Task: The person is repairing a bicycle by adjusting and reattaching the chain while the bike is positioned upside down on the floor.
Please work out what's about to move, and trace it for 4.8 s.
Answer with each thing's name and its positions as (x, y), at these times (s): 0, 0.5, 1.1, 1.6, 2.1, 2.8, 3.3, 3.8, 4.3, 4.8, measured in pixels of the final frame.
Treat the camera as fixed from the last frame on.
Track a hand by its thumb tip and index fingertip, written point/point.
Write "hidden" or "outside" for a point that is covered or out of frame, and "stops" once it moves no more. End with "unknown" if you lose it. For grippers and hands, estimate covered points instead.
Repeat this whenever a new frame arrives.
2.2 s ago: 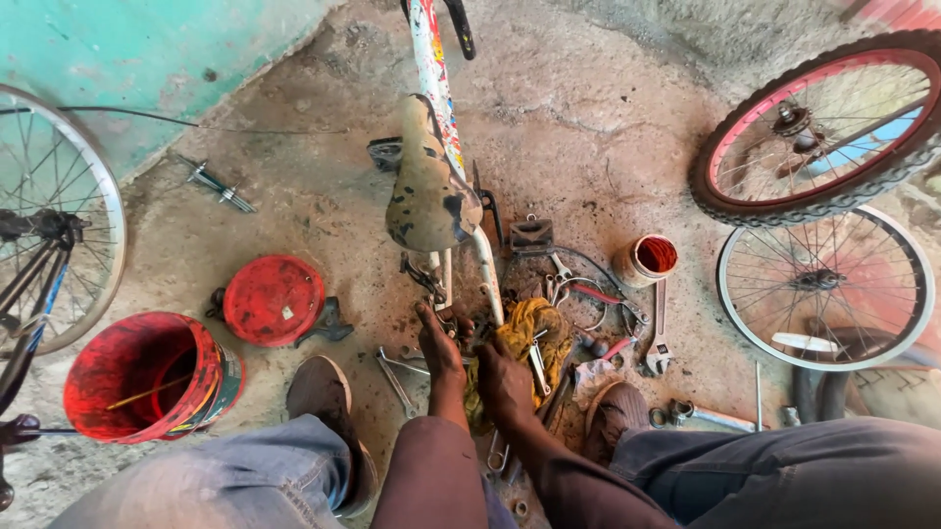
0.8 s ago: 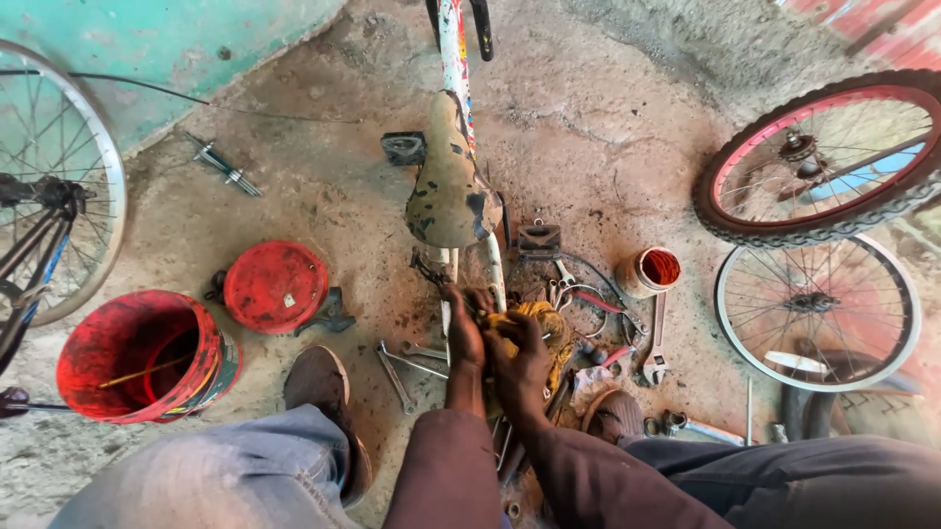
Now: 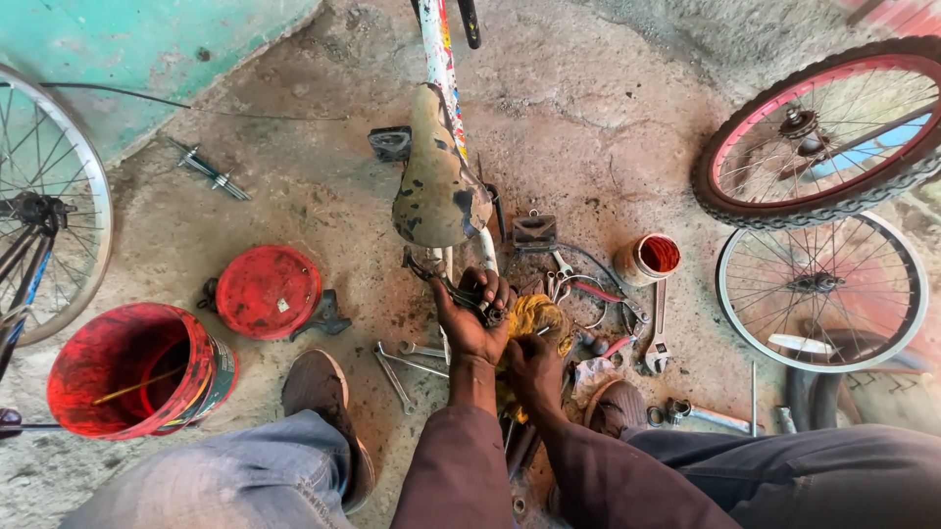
black brake arm with cable: (473, 301) (572, 288) (582, 271) (576, 276) (476, 320) (457, 307) (455, 301) stops
dirty yellow rag: (529, 338) (508, 359) stops
left hand: (426, 280)/(480, 285) (556, 262)/(566, 264) (582, 261)/(586, 259) (571, 255)/(578, 260) (438, 294)/(464, 302) (417, 290)/(454, 287) (419, 287)/(460, 286) (422, 288)/(461, 288) stops
right hand: (511, 345)/(512, 345) (610, 277)/(619, 272) (636, 275)/(663, 254) (623, 275)/(663, 248) (559, 305)/(566, 294) (510, 297)/(504, 283) (505, 293)/(497, 280) (505, 287)/(490, 275) (505, 291)/(491, 272) (500, 300)/(497, 284)

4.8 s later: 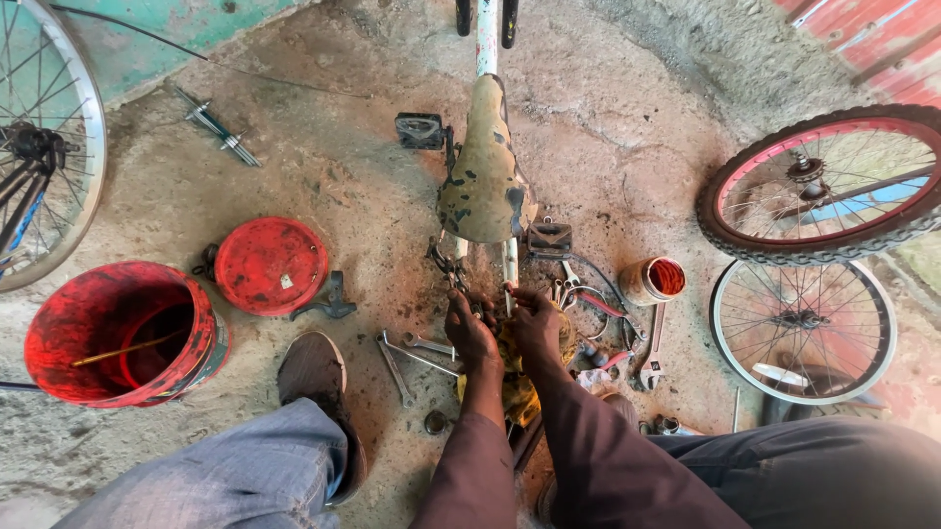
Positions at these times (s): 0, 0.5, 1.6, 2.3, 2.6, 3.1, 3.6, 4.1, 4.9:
left hand: (449, 289)/(484, 297) (449, 288)/(485, 298) (434, 294)/(471, 297) (443, 283)/(488, 286) (437, 273)/(486, 285) (447, 266)/(489, 299) stops
right hand: (517, 311)/(515, 295) (515, 309)/(515, 296) (523, 299)/(515, 287) (524, 309)/(514, 292) (539, 306)/(531, 284) (525, 332)/(505, 306) (532, 340)/(510, 323) (529, 332)/(505, 316) (528, 334)/(499, 320)

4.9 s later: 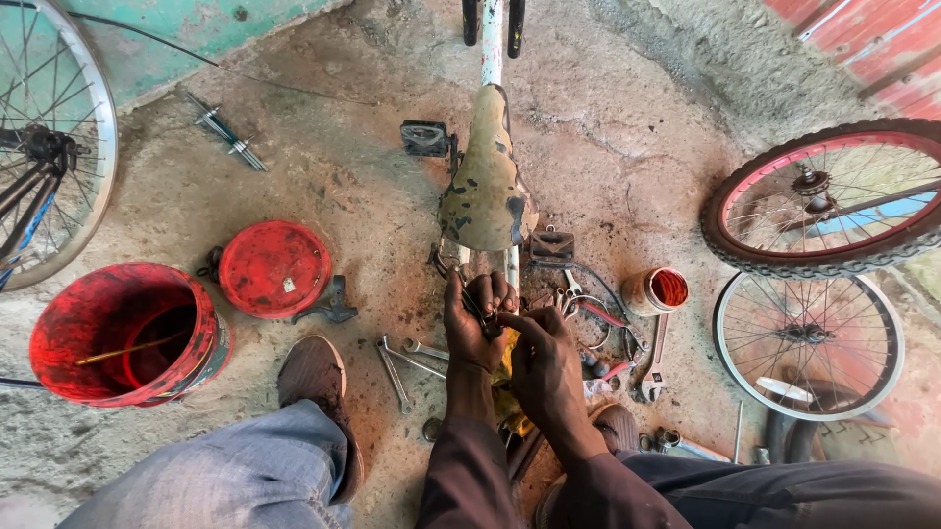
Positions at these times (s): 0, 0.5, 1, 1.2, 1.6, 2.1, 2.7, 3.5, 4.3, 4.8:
black brake arm with cable: (481, 309) (483, 309) (484, 308) (483, 305) (536, 304) (526, 297) (512, 287) (507, 299) (505, 290) (502, 288)
left hand: (446, 271)/(479, 315) (451, 272)/(484, 314) (451, 274)/(483, 314) (445, 274)/(480, 308) (532, 322)/(531, 313) (516, 311)/(515, 285) (502, 301)/(488, 292) (507, 312)/(493, 309) (494, 303)/(489, 309) (492, 305)/(486, 310)
right hand: (527, 339)/(498, 325) (527, 341)/(495, 322) (513, 339)/(499, 326) (531, 339)/(514, 329) (537, 323)/(553, 286) (521, 307)/(537, 287) (532, 282)/(554, 273) (521, 283)/(529, 286) (522, 278)/(531, 286) (516, 275)/(528, 287)

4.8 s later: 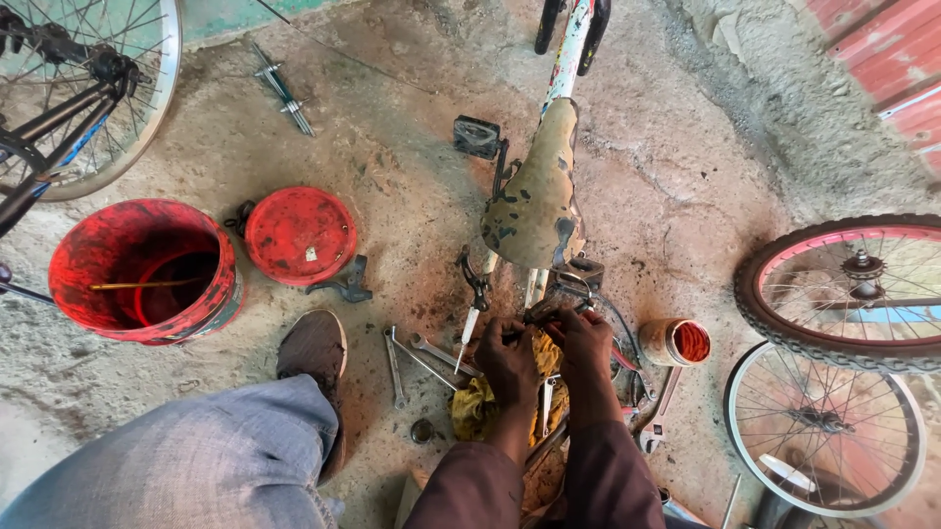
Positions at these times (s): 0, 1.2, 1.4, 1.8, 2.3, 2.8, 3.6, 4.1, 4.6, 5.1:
white sticker-covered bicycle frame: (544, 175) (544, 175) (544, 175) (544, 175) (544, 175) (544, 175) (544, 175) (565, 196) (589, 219) (597, 232)
black brake arm with cable: (541, 312) (542, 306) (538, 307) (539, 311) (539, 306) (543, 308) (544, 307) (567, 316) (583, 317) (562, 342)
left hand: (527, 327)/(521, 331) (524, 322)/(514, 326) (527, 321)/(514, 326) (527, 318)/(519, 304) (528, 317)/(519, 301) (530, 318)/(518, 303) (474, 279)/(489, 299) (528, 287)/(516, 291) (566, 304)/(545, 308) (535, 303)/(530, 315)
right hand: (558, 302)/(568, 317) (563, 298)/(583, 305) (559, 290)/(584, 297) (554, 296)/(559, 308) (553, 294)/(558, 310) (558, 295)/(561, 309) (561, 295)/(557, 307) (589, 307)/(578, 314) (597, 316)/(588, 322) (576, 336)/(569, 345)

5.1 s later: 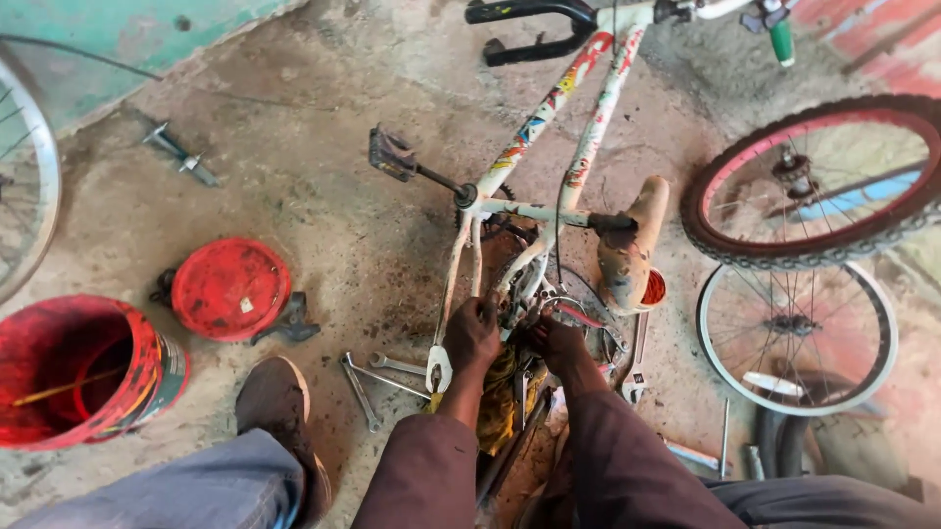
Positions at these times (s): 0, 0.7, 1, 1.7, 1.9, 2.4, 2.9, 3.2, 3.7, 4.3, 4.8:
right hand: (543, 310)/(539, 320) (535, 317)/(537, 319) (534, 315)/(537, 309) (558, 321)/(562, 327) (565, 345)/(570, 347) (567, 340)/(570, 338) (558, 304)/(577, 294) (564, 303)/(575, 296) (559, 303)/(568, 296) (535, 320)/(556, 321) (527, 310)/(537, 306)

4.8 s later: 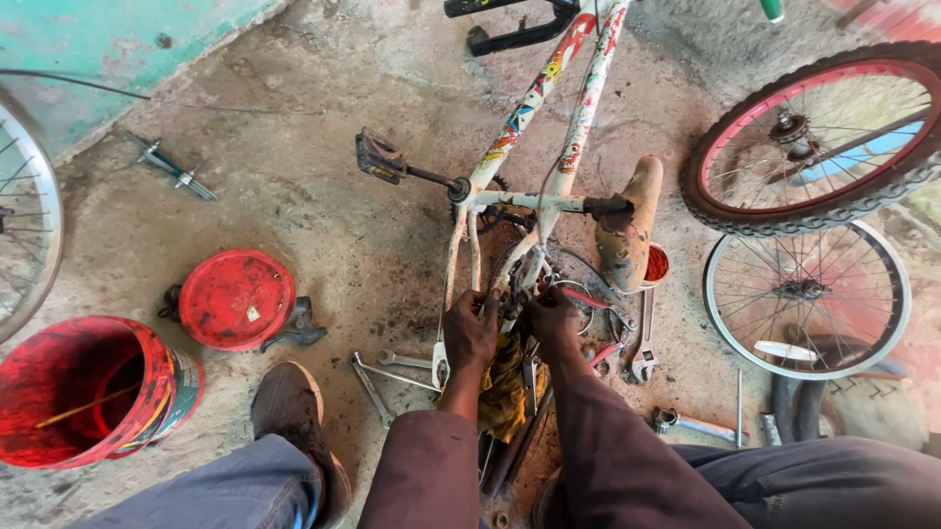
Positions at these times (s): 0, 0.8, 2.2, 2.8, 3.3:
right hand: (528, 292)/(539, 287) (538, 291)/(540, 298) (539, 295)/(539, 309) (525, 298)/(537, 295) (538, 282)/(535, 278)

